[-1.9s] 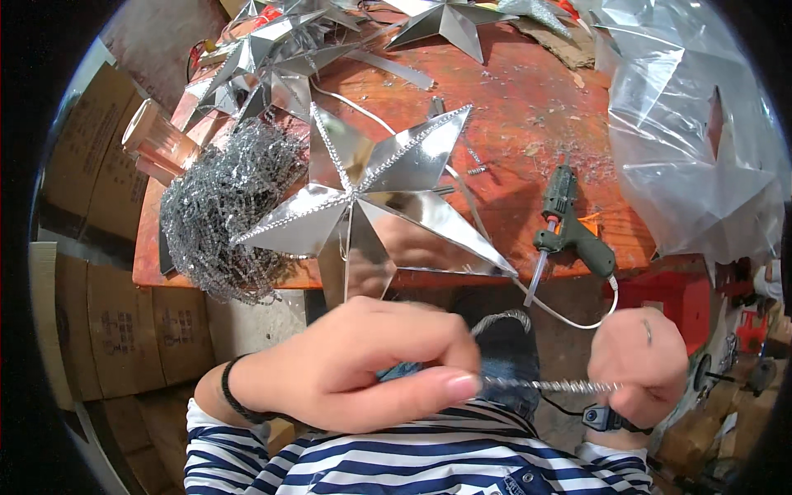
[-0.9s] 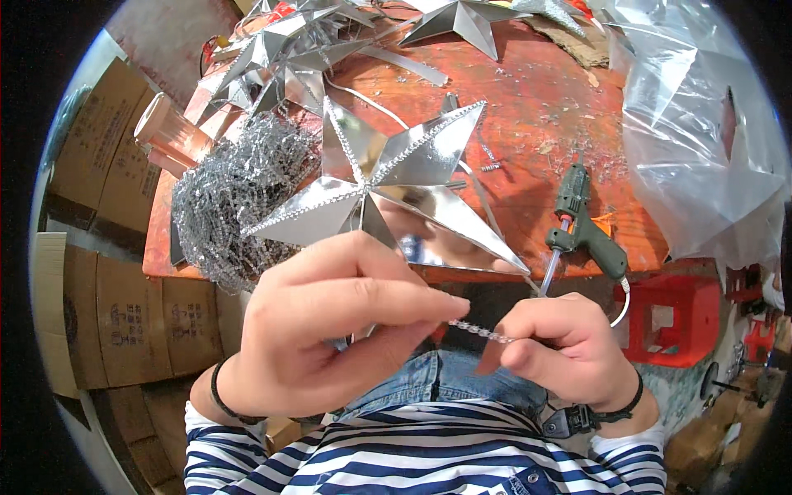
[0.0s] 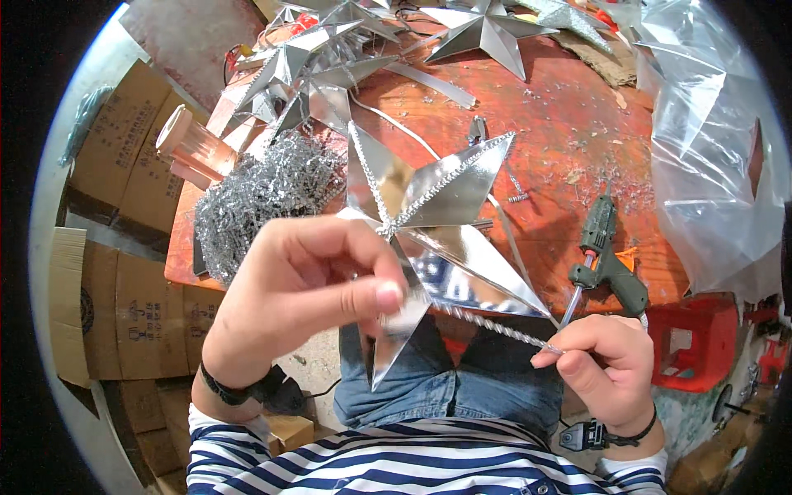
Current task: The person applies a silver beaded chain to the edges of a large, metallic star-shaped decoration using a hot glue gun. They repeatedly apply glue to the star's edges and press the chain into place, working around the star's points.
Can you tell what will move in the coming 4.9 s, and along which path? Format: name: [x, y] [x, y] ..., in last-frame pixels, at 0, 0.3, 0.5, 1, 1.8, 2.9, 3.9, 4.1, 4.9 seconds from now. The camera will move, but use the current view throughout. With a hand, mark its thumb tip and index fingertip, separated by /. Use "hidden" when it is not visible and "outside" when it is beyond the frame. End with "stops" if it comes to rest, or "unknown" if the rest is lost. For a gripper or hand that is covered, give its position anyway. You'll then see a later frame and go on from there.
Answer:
silver beaded chain strip: [483, 323] [495, 287] [494, 286] [482, 281] [482, 275] [482, 275] [469, 271] stops
left hand: [399, 287]/[389, 283] [392, 236]/[365, 233] [392, 237]/[367, 230] [395, 234]/[386, 191] [395, 233]/[388, 180] [395, 233]/[390, 180] [176, 206]/[271, 174] [290, 346]/[355, 213] [416, 357]/[387, 226]
right hand: [552, 361]/[549, 357] [589, 341]/[582, 349] [585, 338]/[581, 351] [565, 342]/[569, 348] [558, 325]/[563, 333] [558, 323]/[562, 331] [620, 294]/[636, 250] [609, 298]/[625, 246] [625, 295]/[637, 255]

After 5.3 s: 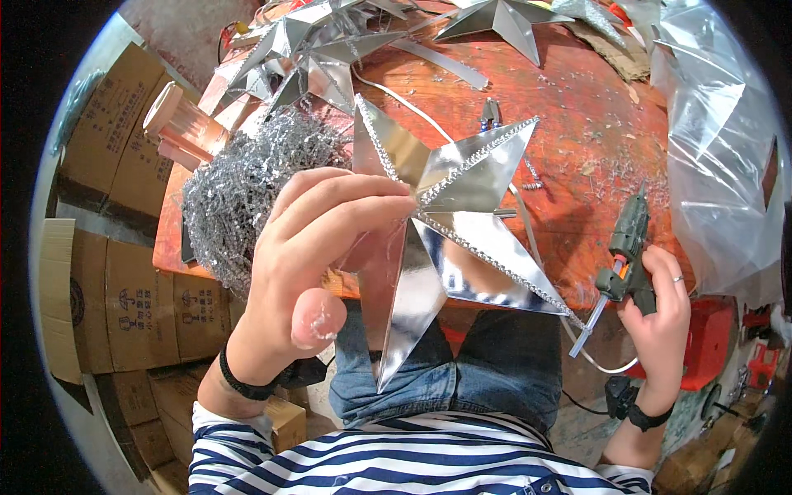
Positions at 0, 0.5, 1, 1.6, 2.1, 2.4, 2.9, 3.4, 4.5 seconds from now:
dark green hot glue gun: [629, 256] [625, 258] [629, 250] [623, 213] [619, 223] stops
left hand: [346, 377]/[392, 199] [332, 390]/[361, 185] [80, 357]/[81, 340] [198, 347]/[193, 363] [295, 326]/[293, 328] [308, 327]/[310, 321] [323, 340]/[326, 333] [329, 339]/[329, 334] [293, 364]/[273, 356]
right hand: [632, 297]/[648, 256] [627, 300]/[645, 258] [629, 287]/[647, 252] [634, 246]/[642, 211] [650, 266]/[658, 234] [691, 136]/[683, 112] [442, 89]/[436, 82] [440, 91]/[442, 86] [507, 389]/[521, 366]

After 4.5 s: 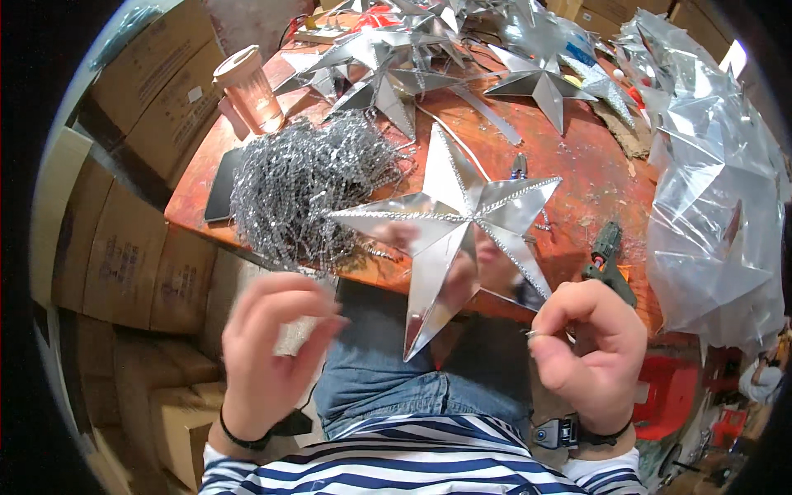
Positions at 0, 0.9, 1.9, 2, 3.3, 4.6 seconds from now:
dark green hot glue gun: [606, 260] [608, 268] [580, 316] [580, 315] [579, 258] [579, 258]
tiny silver bead piece: [530, 334] [384, 245] hidden hidden [464, 291] [487, 231]
left hand: [337, 325]/[329, 309] [378, 247]/[383, 239] [400, 281]/[391, 278] [400, 281]/[392, 278] [444, 294]/[451, 278] [424, 290]/[428, 275]
right hand: [533, 347]/[545, 327] [610, 299]/[636, 269] [563, 352]/[574, 289] [565, 352]/[576, 290] [603, 284]/[615, 247] [512, 232]/[506, 217]

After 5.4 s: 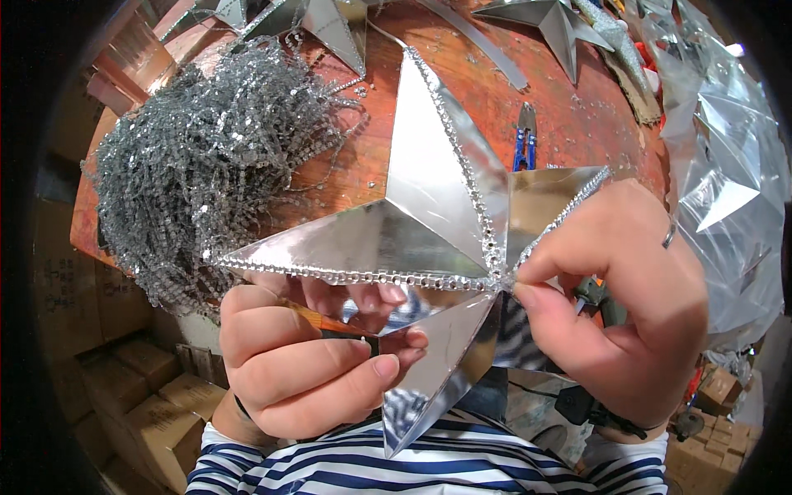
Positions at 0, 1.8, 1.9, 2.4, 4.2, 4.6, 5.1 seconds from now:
large silver metallic star: [499, 285] [504, 287] [497, 291] [501, 289] [495, 281] [452, 263] [504, 281]
silver beaded chain strip: hidden [528, 323] [524, 323] [545, 337] [539, 329] [497, 317] [514, 314]
dark green hot glue gun: [596, 297] [596, 297] [596, 297] [596, 297] [596, 297] [596, 297] [605, 271]
left hand: [405, 327]/[396, 366] [361, 320]/[375, 371] [359, 320]/[371, 375] [361, 315]/[373, 373] [379, 319]/[327, 346] [362, 297]/[337, 319] [410, 433]/[394, 337]
right hand: [547, 282]/[545, 266] [544, 366]/[564, 344] [550, 371]/[561, 346] [548, 365]/[556, 349] unknown

